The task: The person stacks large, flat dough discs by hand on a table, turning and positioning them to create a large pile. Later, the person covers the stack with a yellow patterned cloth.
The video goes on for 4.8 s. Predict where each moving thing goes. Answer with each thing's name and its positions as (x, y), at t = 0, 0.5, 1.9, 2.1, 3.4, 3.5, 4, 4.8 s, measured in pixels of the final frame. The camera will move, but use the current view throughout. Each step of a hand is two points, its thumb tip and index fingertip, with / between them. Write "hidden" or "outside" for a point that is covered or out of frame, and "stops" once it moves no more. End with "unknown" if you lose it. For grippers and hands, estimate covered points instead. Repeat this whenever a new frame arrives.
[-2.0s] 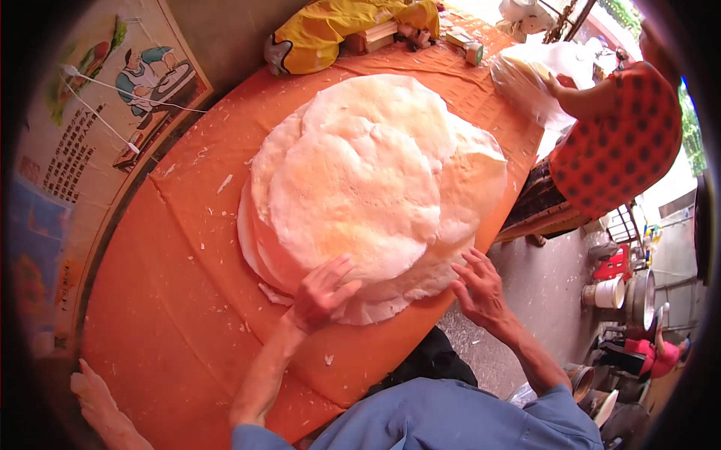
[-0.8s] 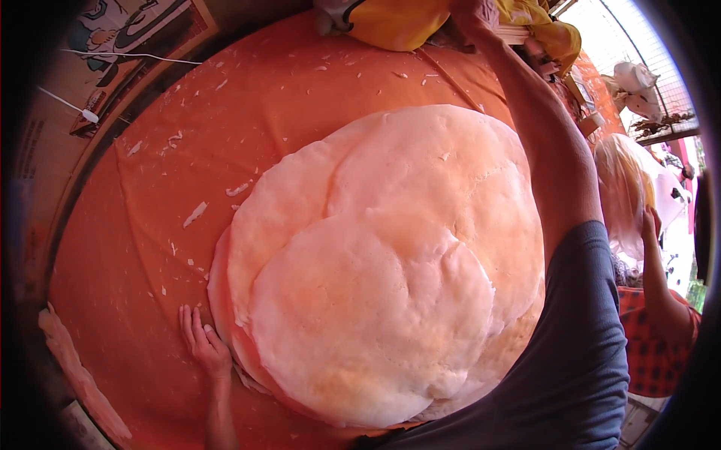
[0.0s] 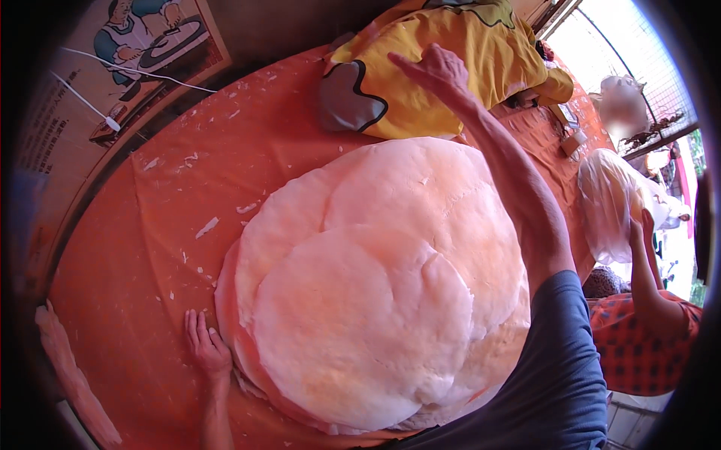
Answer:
yellow patterned cloth: (434, 70) (472, 48) (530, 180) (512, 196) (499, 195) (503, 195) (620, 227) (391, 284)
left hand: (208, 329)/(200, 314) (213, 323)/(206, 306) (207, 319)/(199, 304) (204, 317)/(196, 302) (460, 149)/(444, 149) (445, 124)/(443, 126) unknown
right hand: (394, 62)/(427, 65) (585, 75)/(571, 83) (581, 303)/(576, 309) (576, 283)/(573, 289) (575, 290)/(570, 287) (587, 276)/(580, 271) (665, 349)/(667, 332) (445, 430)/(441, 425)

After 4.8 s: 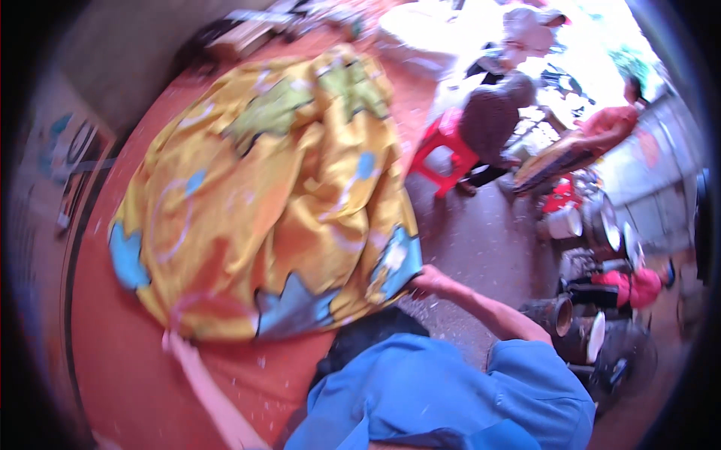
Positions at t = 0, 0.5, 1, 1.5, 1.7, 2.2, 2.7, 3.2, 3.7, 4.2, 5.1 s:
yellow patterned cloth: (270, 202) (268, 188) (274, 198) (280, 178) (273, 176) (268, 183) (276, 211) stops
left hand: (171, 328)/(166, 326) (189, 322)/(174, 317) (188, 325)/(175, 317) (187, 333)/(175, 325) (187, 336)/(174, 327) (190, 338)/(176, 331) (186, 331)/(174, 323) (211, 350)/(195, 338) (247, 398)/(230, 390) unknown
right hand: (406, 284)/(403, 285) (386, 207)/(385, 206) (408, 139)/(411, 129) (341, 80)/(357, 75) (294, 85)/(310, 73) (275, 96)/(293, 87) (304, 181)/(312, 146) (287, 356)/(267, 330) (286, 357)/(268, 330) (283, 360)/(265, 333) (292, 342)/(274, 323)

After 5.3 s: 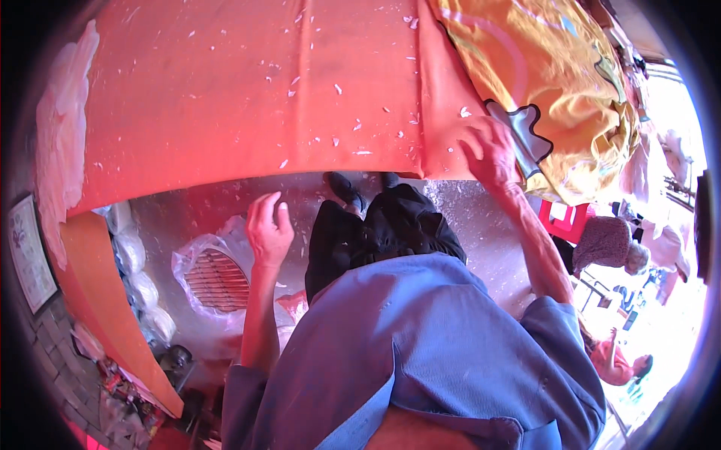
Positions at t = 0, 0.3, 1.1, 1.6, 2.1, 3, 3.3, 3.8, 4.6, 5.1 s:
flat dough disc: hidden hidden (68, 154) (68, 154) (68, 154) (95, 133) (76, 154) (61, 122) (50, 114) (50, 114)
left hand: (282, 205)/(277, 194) (275, 253)/(269, 244) (254, 282)/(248, 278) (185, 275)/(182, 271) (151, 251)/(149, 247) (76, 222)/(74, 218) (73, 209)/(66, 200) (66, 204)/(63, 198) (70, 203)/(63, 194) (74, 208)/(66, 197)
right hand: (464, 142)/(467, 124) (384, 115)/(383, 104) (213, 130)/(223, 129) (161, 120)/(169, 126) (102, 157)/(102, 157) (90, 112)/(96, 110) (62, 134)/(65, 132) unknown

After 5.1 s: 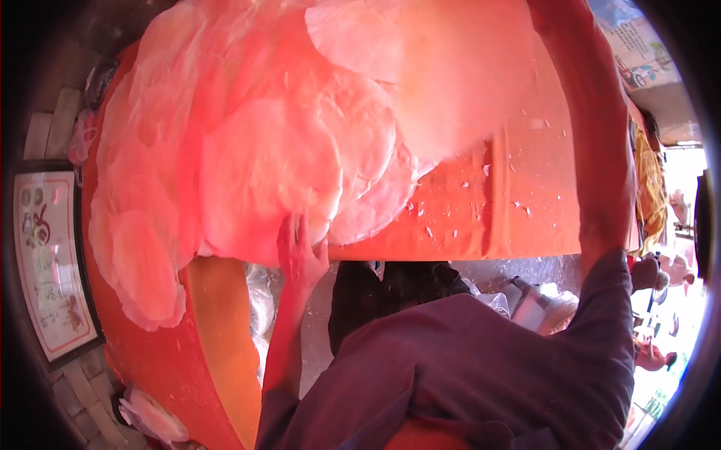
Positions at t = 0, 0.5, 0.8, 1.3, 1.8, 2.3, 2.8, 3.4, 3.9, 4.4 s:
flat dough disc: (360, 36) (360, 36) (380, 22) (371, 19) (321, 72) (310, 52) (310, 52) hidden hidden hidden
flat dough disc: (462, 77) (381, 154) stops
flat dough disc: (270, 174) (270, 174) (270, 174) (251, 195) (271, 187) (225, 189) (401, 54) (388, 57) stops
flat dough disc: hidden hidden hidden hidden hidden hidden hidden hidden (184, 59) (261, 3)
left hand: (325, 241)/(304, 213) (310, 253)/(291, 229) (311, 255)/(293, 233) (256, 248)/(238, 232) (220, 216)/(199, 204) (167, 235)/(167, 228) (236, 120)/(223, 110) (231, 95)/(223, 75) (207, 75)/(203, 59) (186, 11)/outside
right hand: outside (457, 57)/(464, 65) (435, 40)/(445, 49) outside (361, 78)/(371, 54) (237, 113)/(237, 96) (477, 46)/(475, 44) (456, 186)/(477, 181) (448, 188)/(468, 183) (459, 195)/(468, 194)

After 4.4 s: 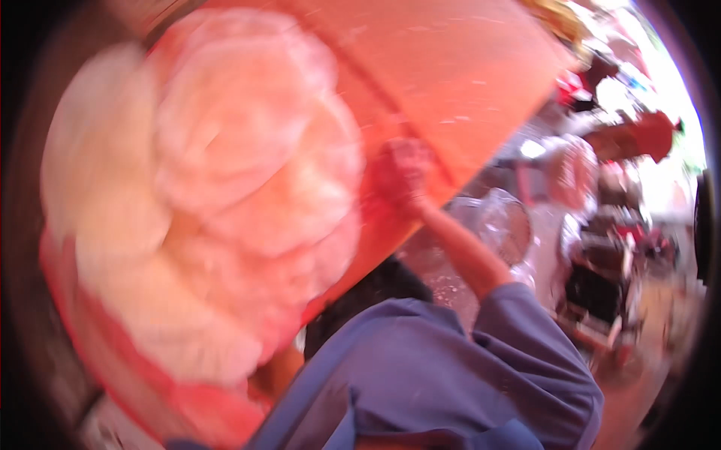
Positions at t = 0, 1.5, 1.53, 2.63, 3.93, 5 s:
flat dough disc: (107, 157) (240, 159) (252, 153) (306, 140) hidden hidden
flat dough disc: (169, 313) (260, 261) (261, 262) hidden hidden hidden
flat dough disc: hidden hidden hidden hidden (192, 362) (252, 188)
left hand: (65, 233)/(61, 210) (217, 300)/(218, 298) (211, 304)/(210, 302) (315, 320)/(274, 303) (147, 397)/(122, 376) (226, 295)/(203, 269)
right hand: (393, 157)/(399, 150) (281, 128)/(279, 96) (287, 109)/(287, 81) (351, 229)/(359, 229) unknown

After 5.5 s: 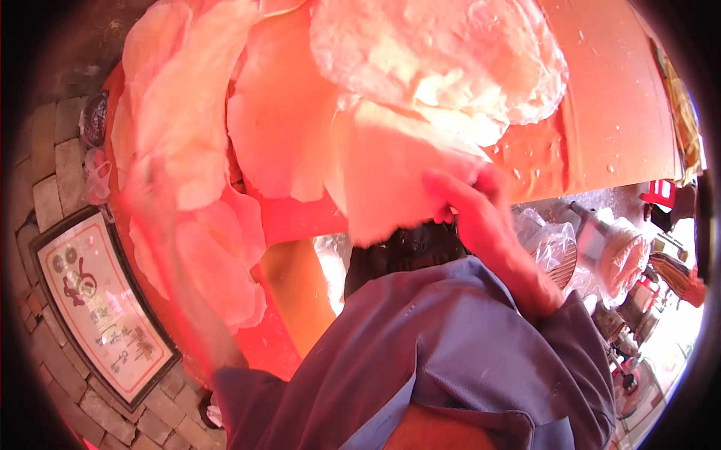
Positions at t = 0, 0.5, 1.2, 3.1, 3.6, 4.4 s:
flat dough disc: (400, 171) outside hidden hidden hidden hidden
flat dough disc: (189, 107) (141, 123) (518, 47) (546, 36) (546, 36) hidden
flat dough disc: (282, 118) (282, 118) (282, 118) outside outside outside
flat dough disc: hidden hidden hidden (190, 181) (197, 55) (462, 42)
left hand: (157, 153)/(155, 147) (65, 155)/(63, 141) (471, 135)/(472, 120) (178, 204)/(171, 197) outside (354, 66)/(344, 56)

